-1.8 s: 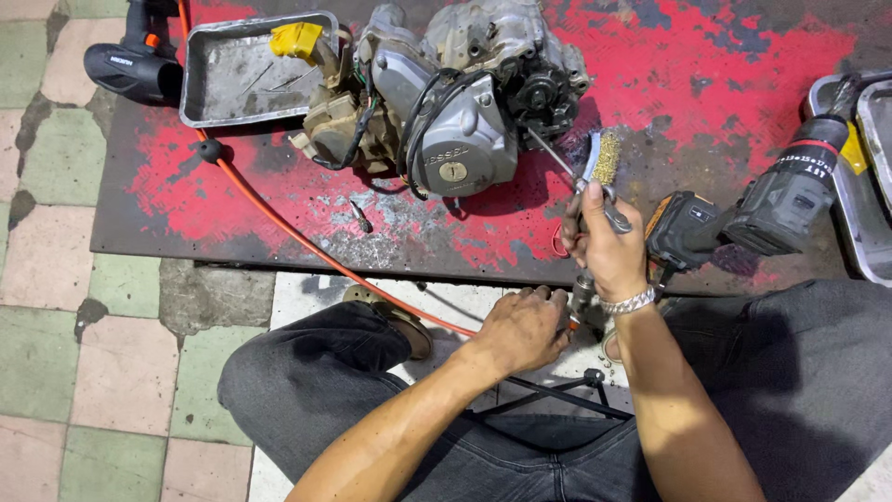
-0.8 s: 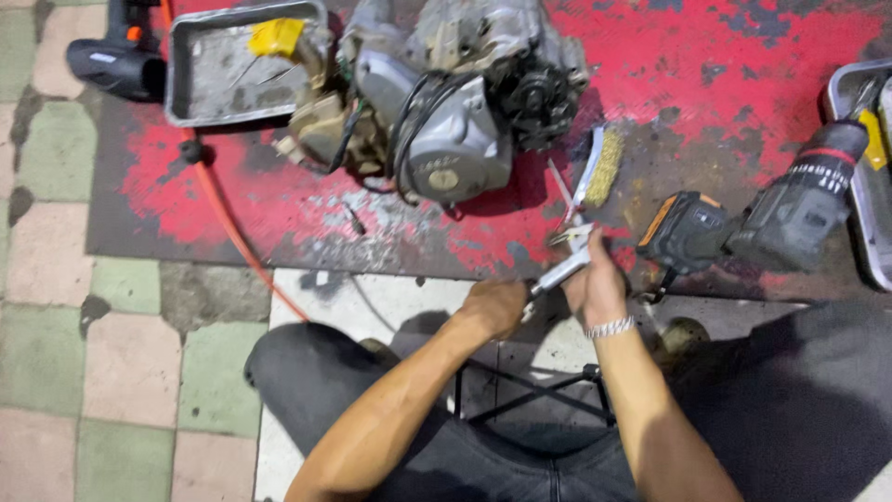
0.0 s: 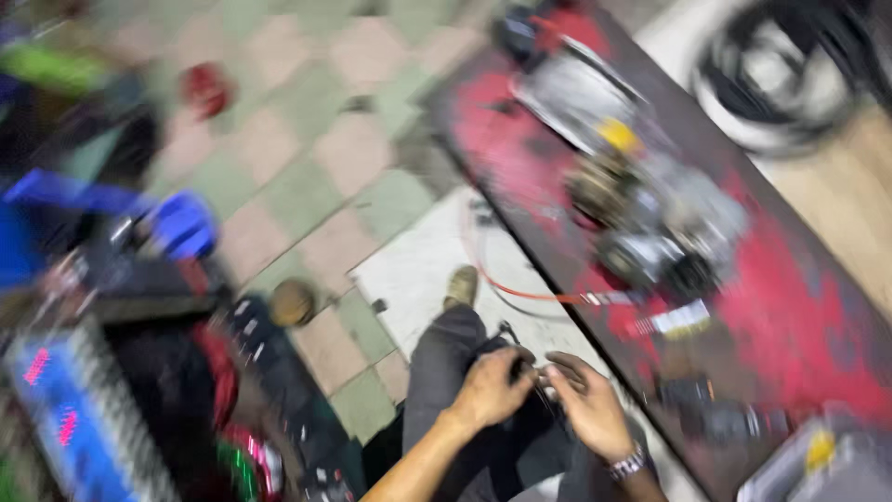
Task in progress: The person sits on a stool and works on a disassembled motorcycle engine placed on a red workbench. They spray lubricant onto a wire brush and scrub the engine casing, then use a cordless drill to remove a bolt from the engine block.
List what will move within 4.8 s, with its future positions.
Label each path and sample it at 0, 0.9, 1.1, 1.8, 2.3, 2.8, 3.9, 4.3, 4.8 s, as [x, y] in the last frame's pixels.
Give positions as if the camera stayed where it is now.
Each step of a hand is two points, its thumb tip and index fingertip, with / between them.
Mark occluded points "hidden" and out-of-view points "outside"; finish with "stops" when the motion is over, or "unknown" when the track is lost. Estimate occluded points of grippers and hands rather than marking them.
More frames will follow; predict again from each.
red spray can with straw: hidden hidden hidden [359, 476] outside outside outside outside outside
left hand: [532, 372]/[528, 361] outside outside outside/[378, 464] outside/[525, 480] outside/[505, 501] outside stops
right hand: [552, 371]/[547, 358] outside outside [344, 455]/[368, 368] outside/[674, 486] outside outside outside outside

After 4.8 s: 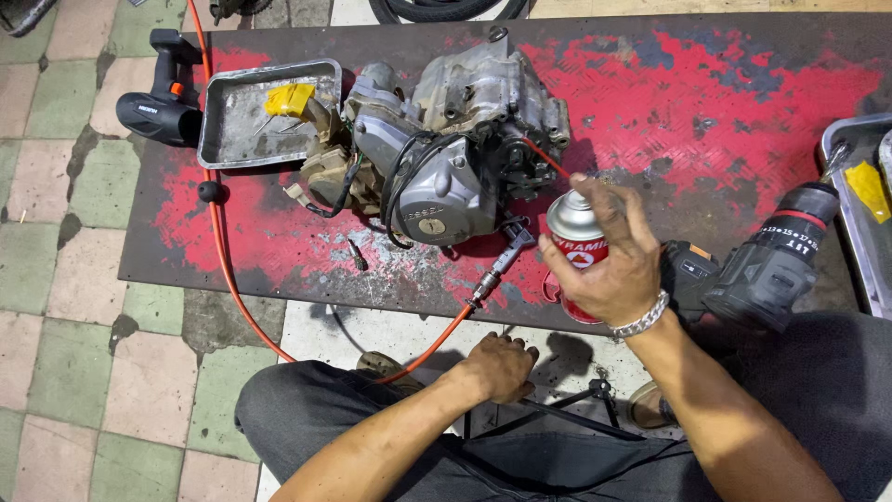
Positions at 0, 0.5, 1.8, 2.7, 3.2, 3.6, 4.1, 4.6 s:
metal air blow gun with orange hose: [517, 241] [517, 241] [517, 241] [517, 241] [517, 241] [517, 241] [524, 231] [533, 234]
red spray can with straw: [581, 251] [583, 259] [571, 308] [580, 292] [586, 282] [587, 278] [655, 221] [668, 241]
left hand: [531, 393]/[522, 367] [529, 394]/[520, 367] [524, 394]/[516, 375] [524, 400]/[512, 376] [524, 397]/[518, 369] [522, 398]/[516, 371] [483, 300]/[478, 274] [492, 294]/[480, 283]
right hand: [544, 242]/[574, 179] [555, 243]/[587, 181] [549, 285]/[574, 227] [555, 271]/[582, 216] [563, 258]/[600, 201] [561, 253]/[595, 198] [624, 213]/[695, 179] [590, 267]/[640, 237]

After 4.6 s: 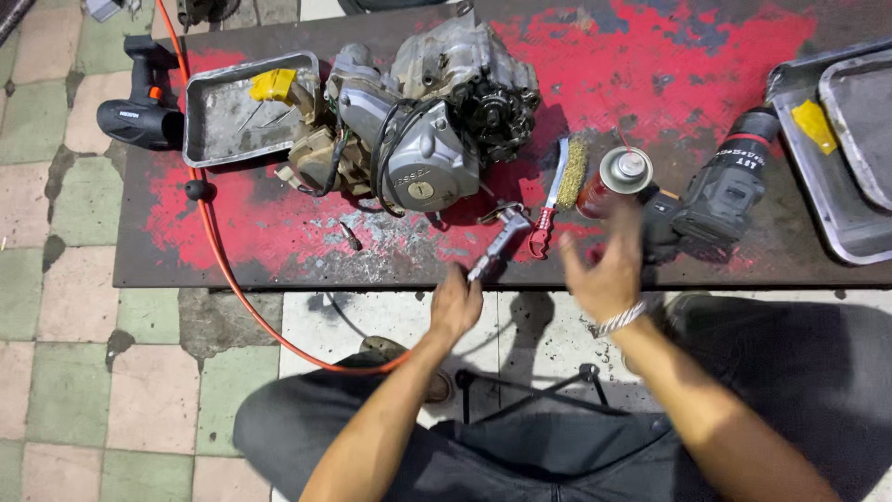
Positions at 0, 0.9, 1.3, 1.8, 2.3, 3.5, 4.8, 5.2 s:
metal air blow gun with orange hose: [511, 226] [557, 294] [570, 279] [558, 238] [553, 222] [544, 186] [577, 170] [570, 180]
left hand: [476, 276]/[464, 268] [530, 331]/[535, 330] [545, 309]/[544, 309] [536, 290]/[542, 288] [536, 283]/[539, 278] [556, 260]/[545, 254] [566, 281]/[555, 261] [577, 297]/[561, 287]
right hand: [564, 235]/[607, 204] [587, 210]/[564, 219] [616, 188]/[588, 199] [614, 144]/[608, 139] [613, 136]/[606, 134] [578, 90]/[563, 133] [625, 82]/[611, 128] [599, 108]/[597, 132]

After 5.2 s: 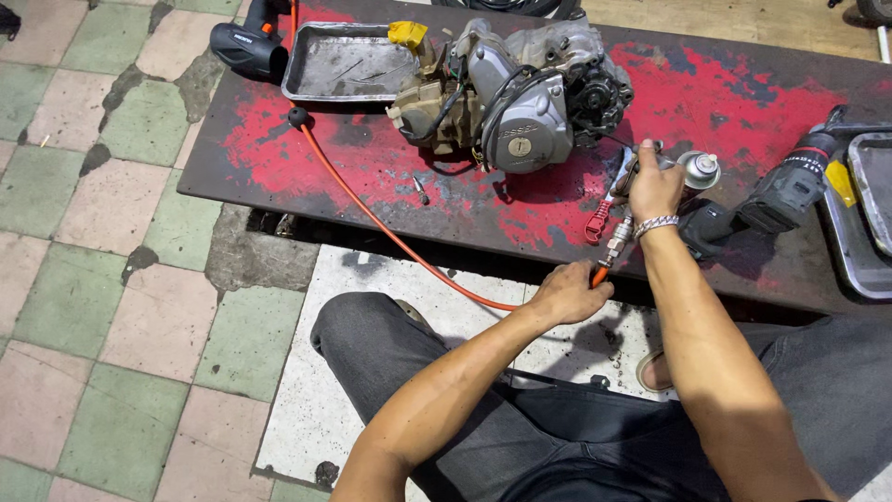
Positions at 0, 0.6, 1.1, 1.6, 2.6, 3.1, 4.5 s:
metal air blow gun with orange hose: [636, 176] [629, 188] [621, 183] [619, 174] [620, 147] [633, 154] [626, 175]
left hand: [610, 288]/[592, 283] [602, 300]/[582, 292] [598, 294]/[575, 283] [601, 285]/[579, 268] [600, 258]/[584, 245] [602, 261]/[585, 250] [614, 288]/[595, 279]
right hand: [647, 141]/[639, 162] [634, 156]/[619, 166] [627, 150]/[615, 183] [623, 142]/[610, 168] [610, 123]/[619, 141] [625, 127]/[625, 154] [635, 150]/[614, 174]

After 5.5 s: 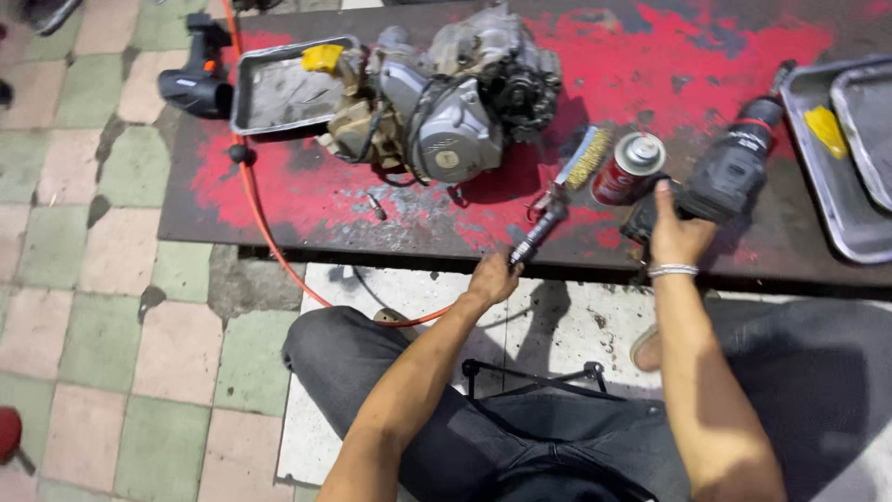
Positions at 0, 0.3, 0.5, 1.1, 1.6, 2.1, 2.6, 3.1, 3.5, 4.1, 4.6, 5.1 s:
metal air blow gun with orange hose: [552, 212] [557, 236] [539, 220] [522, 204] stops
grey cordless drill: [723, 177] [715, 195] [677, 249] [558, 292] [564, 288] [518, 314] [512, 326] [501, 385] [514, 341] [535, 283] [536, 278] [534, 267]
small metal tray: [293, 88] [293, 88] [293, 88] [293, 88] [263, 119] [301, 223] stops
thick metal drill bit: [782, 77] [733, 95] [611, 152] [410, 194] [417, 202] [359, 246] hidden hidden hidden [383, 236] [423, 201] [434, 189]
left hand: [521, 266]/[514, 254] [513, 258]/[503, 244] [498, 239]/[492, 229] [318, 148]/[326, 162] [287, 166]/[286, 172] [287, 260]/[283, 258] [380, 315]/[396, 281] [420, 409]/[448, 384] [431, 353]/[456, 336] [418, 225]/[406, 204] [493, 234]/[487, 225] [489, 231]/[493, 221]
right hand: [663, 190]/[703, 183] [661, 202]/[708, 191] [621, 265]/[658, 245] [525, 296]/[536, 282] [523, 294]/[538, 279] [487, 337]/[495, 320] [485, 354]/[489, 336] [512, 372]/[492, 350] [518, 356]/[506, 333] [508, 300]/[511, 280] [512, 288]/[519, 275] [512, 284]/[520, 276]

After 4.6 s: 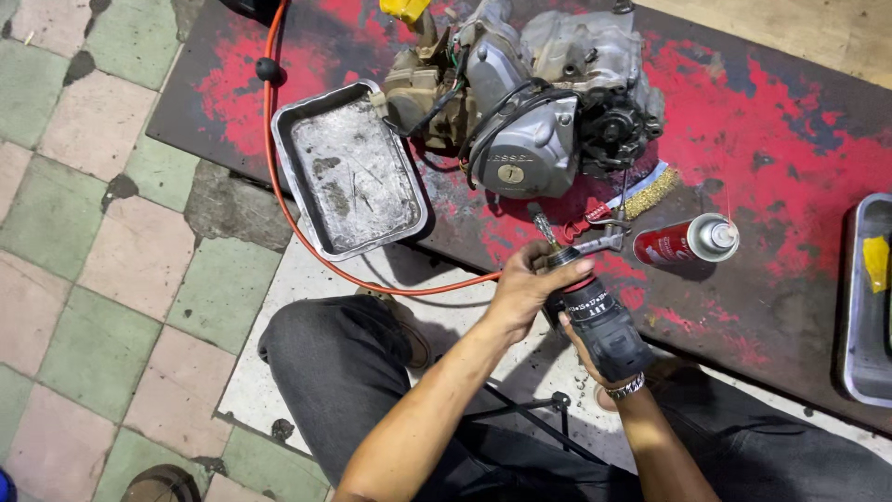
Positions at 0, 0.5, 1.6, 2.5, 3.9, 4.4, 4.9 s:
grey cordless drill: [599, 321] [603, 310] [599, 310] [593, 310] [595, 296] [588, 293] [650, 322]
thick metal drill bit: [544, 226] [550, 218] [539, 219] [539, 218] [372, 200] hidden hidden
left hand: [583, 268]/[567, 245] [583, 266]/[579, 248] [574, 250]/[573, 236] [508, 245]/[524, 256] [386, 192]/[378, 197] [361, 184]/[335, 191] [497, 250]/[498, 238]
right hand: [565, 318]/[576, 305] [566, 313]/[576, 306] [561, 313]/[572, 305] [560, 311]/[573, 300] [559, 304]/[566, 299] [555, 302]/[570, 292] [607, 353]/[595, 333]

